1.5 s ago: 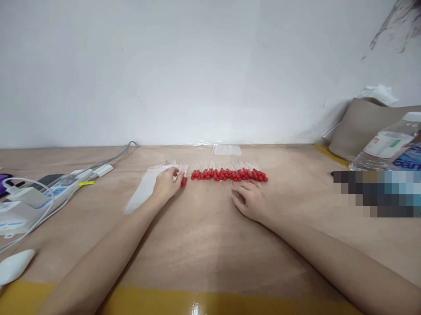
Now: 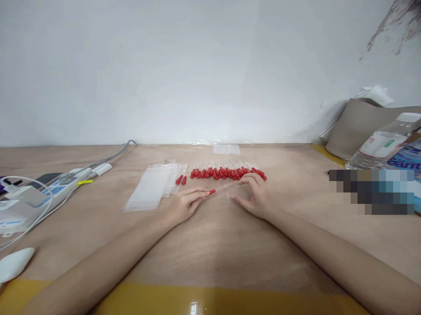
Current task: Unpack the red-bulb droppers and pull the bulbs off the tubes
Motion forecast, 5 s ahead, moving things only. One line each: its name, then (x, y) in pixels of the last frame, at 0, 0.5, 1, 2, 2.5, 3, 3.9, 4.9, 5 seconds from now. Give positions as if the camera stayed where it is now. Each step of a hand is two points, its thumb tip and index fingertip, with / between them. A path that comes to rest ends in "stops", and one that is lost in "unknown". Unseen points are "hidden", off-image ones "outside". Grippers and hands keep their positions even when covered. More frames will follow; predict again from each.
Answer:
red dropper bulb: (211, 192) (217, 199) (219, 205) (180, 173) (180, 178) hidden hidden hidden hidden
red dropper bulb: hidden hidden hidden hidden hidden hidden (216, 194) (217, 203) (215, 204)
clear dropper tube: (224, 187) (227, 199) (226, 205) (231, 181) hidden hidden hidden hidden hidden
clear dropper tube: hidden hidden hidden hidden hidden hidden (226, 194) (224, 202) (224, 202)
left hand: (204, 197)/(212, 195) (218, 205)/(224, 191) (222, 204)/(220, 204) (178, 176)/(184, 169) (185, 178)/(181, 175) (208, 173)/(209, 169) (210, 198)/(215, 197) (219, 203)/(221, 203) (219, 204)/(220, 205)
right hand: (235, 196)/(237, 185) (227, 200)/(223, 197) (230, 204)/(225, 202) (244, 189)/(232, 181) (230, 192)/(229, 192) (225, 205)/(220, 197) (229, 199)/(224, 187) (230, 204)/(224, 203) (231, 204)/(223, 203)

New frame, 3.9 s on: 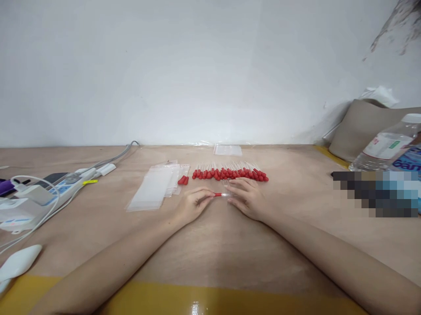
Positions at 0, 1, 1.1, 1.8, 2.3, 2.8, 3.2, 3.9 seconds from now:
red dropper bulb: (217, 194) (218, 204) (217, 204) (179, 170) (180, 178) hidden hidden hidden
clear dropper tube: (227, 194) (225, 203) (225, 203) (232, 183) hidden hidden hidden hidden
left hand: (212, 198)/(216, 197) (221, 203)/(222, 204) (220, 204)/(221, 205) (178, 173)/(181, 168) (182, 174)/(181, 175) (225, 173)/(224, 169) (222, 171)/(223, 170) (209, 199)/(215, 198)
right hand: (230, 200)/(226, 188) (231, 205)/(225, 204) (232, 205)/(225, 204) (243, 190)/(237, 188) (233, 193)/(231, 192) (233, 198)/(229, 189) (233, 199)/(228, 191) (230, 202)/(224, 193)

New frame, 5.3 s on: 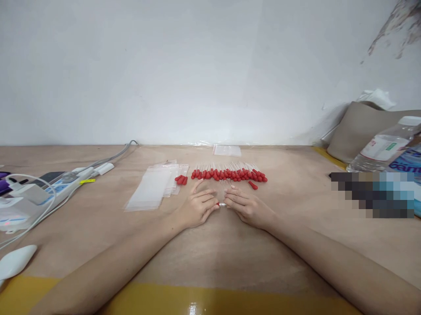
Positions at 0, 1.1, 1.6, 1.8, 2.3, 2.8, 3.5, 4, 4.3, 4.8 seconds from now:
red dropper bulb: (216, 206) (180, 172) hidden hidden hidden hidden hidden hidden hidden hidden
red dropper bulb: hidden hidden hidden hidden (191, 168) (217, 197) (220, 201) (194, 180) (181, 169) (180, 169)
clear dropper tube: (224, 205) (236, 184) hidden hidden hidden hidden hidden hidden hidden hidden
clear dropper tube: hidden hidden hidden hidden hidden (227, 198) (226, 201) (232, 197) (236, 183) (236, 186)
left hand: (218, 205)/(218, 206) (177, 172)/(178, 167) (191, 175)/(190, 173) (195, 171)/(194, 169) (188, 167)/(189, 163) (211, 199)/(217, 196) (222, 202)/(225, 198) (210, 197)/(211, 199) (180, 172)/(185, 168) (180, 171)/(177, 169)
right hand: (234, 206)/(223, 204) (244, 191)/(239, 190) (231, 197)/(231, 190) (231, 197)/(231, 189) (235, 193)/(234, 190) (230, 201)/(223, 192) (229, 203)/(222, 200) (239, 200)/(230, 197) (248, 189)/(240, 182) (243, 187)/(240, 189)

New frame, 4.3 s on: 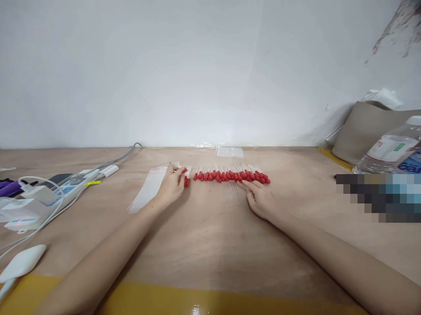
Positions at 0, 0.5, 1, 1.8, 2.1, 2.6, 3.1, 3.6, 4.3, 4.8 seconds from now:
red dropper bulb: (184, 171) (182, 171) (181, 179) hidden hidden hidden hidden hidden hidden hidden
red dropper bulb: (195, 178) (195, 178) (195, 178) (193, 168) (215, 196) (219, 202) (221, 207) (201, 190) (181, 174) hidden
clear dropper tube: hidden hidden hidden (198, 159) (227, 189) (230, 202) (227, 207) (225, 209) (243, 186) hidden
left hand: (183, 174)/(188, 170) (183, 172)/(180, 171) (189, 179)/(185, 179) (192, 169)/(190, 171) (210, 199)/(211, 198) (213, 206)/(218, 199) (223, 209)/(226, 207) (218, 210)/(219, 212) (178, 172)/(178, 168) (197, 175)/(195, 175)
right hand: (250, 190)/(242, 183) (245, 189)/(243, 191) (236, 194)/(234, 189) (242, 191)/(240, 186) (237, 197)/(233, 180) (233, 203)/(226, 198) (232, 209)/(223, 205) (238, 211)/(226, 207) (251, 192)/(247, 191) (240, 194)/(239, 192)

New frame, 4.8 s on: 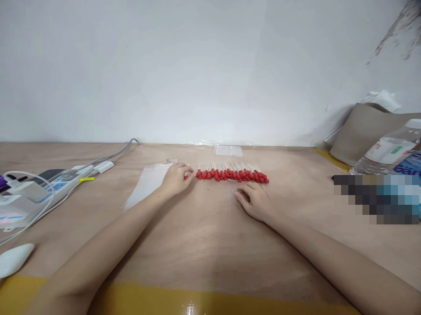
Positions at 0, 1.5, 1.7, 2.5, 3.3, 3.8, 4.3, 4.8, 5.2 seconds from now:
red dropper bulb: hidden (191, 175) (191, 175) (191, 175) (191, 175) (195, 184) (200, 195) (205, 202) (209, 209)
clear dropper tube: hidden (223, 206) (223, 208) (238, 194) hidden hidden hidden hidden hidden
clear dropper tube: hidden hidden hidden hidden hidden hidden (213, 198) (216, 202) (217, 209)
left hand: (195, 173)/(193, 173) (220, 208)/(221, 205) (217, 210)/(217, 209) (188, 182)/(192, 183) (187, 172)/(184, 170) (192, 170)/(187, 177) (200, 196)/(199, 197) (208, 205)/(211, 197) (212, 210)/(205, 211)
right hand: (238, 194)/(238, 192) (224, 206)/(224, 206) (226, 210)/(227, 212) (242, 196)/(237, 193) (209, 198)/(212, 192) (211, 191)/(216, 194) (225, 194)/(229, 177) (219, 203)/(219, 204) (220, 212)/(218, 210)

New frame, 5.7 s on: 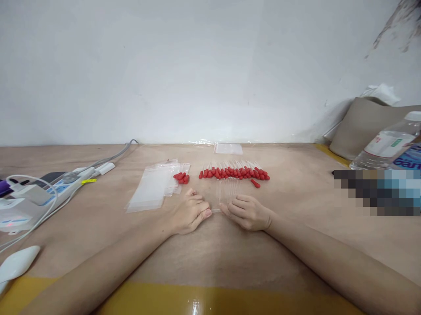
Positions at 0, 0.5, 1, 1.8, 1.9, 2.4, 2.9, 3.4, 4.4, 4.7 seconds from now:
red dropper bulb: (196, 189) (182, 174) hidden hidden hidden hidden hidden hidden hidden hidden
red dropper bulb: (201, 177) (201, 177) (201, 177) (201, 177) (201, 177) (200, 170) (211, 196) (216, 202) hidden hidden
clear dropper tube: (217, 211) (223, 181) hidden hidden hidden hidden hidden hidden hidden hidden
clear dropper tube: hidden hidden hidden hidden hidden (204, 163) (223, 194) (222, 202) (229, 198) (230, 181)
left hand: (211, 211)/(205, 217) (187, 184)/(192, 178) (191, 181)/(194, 183) (195, 185)/(193, 176) (197, 184)/(194, 178) (200, 168)/(196, 173) (207, 199)/(207, 198) (218, 203)/(219, 203) (203, 199)/(201, 208) (187, 182)/(194, 172)
right hand: (228, 212)/(219, 213) (236, 190)/(228, 180) (216, 191)/(214, 193) (209, 206)/(211, 195) (210, 206)/(211, 194) (233, 198)/(233, 194) (226, 203)/(223, 190) (224, 202)/(222, 202) (240, 200)/(230, 199) (242, 190)/(233, 181)

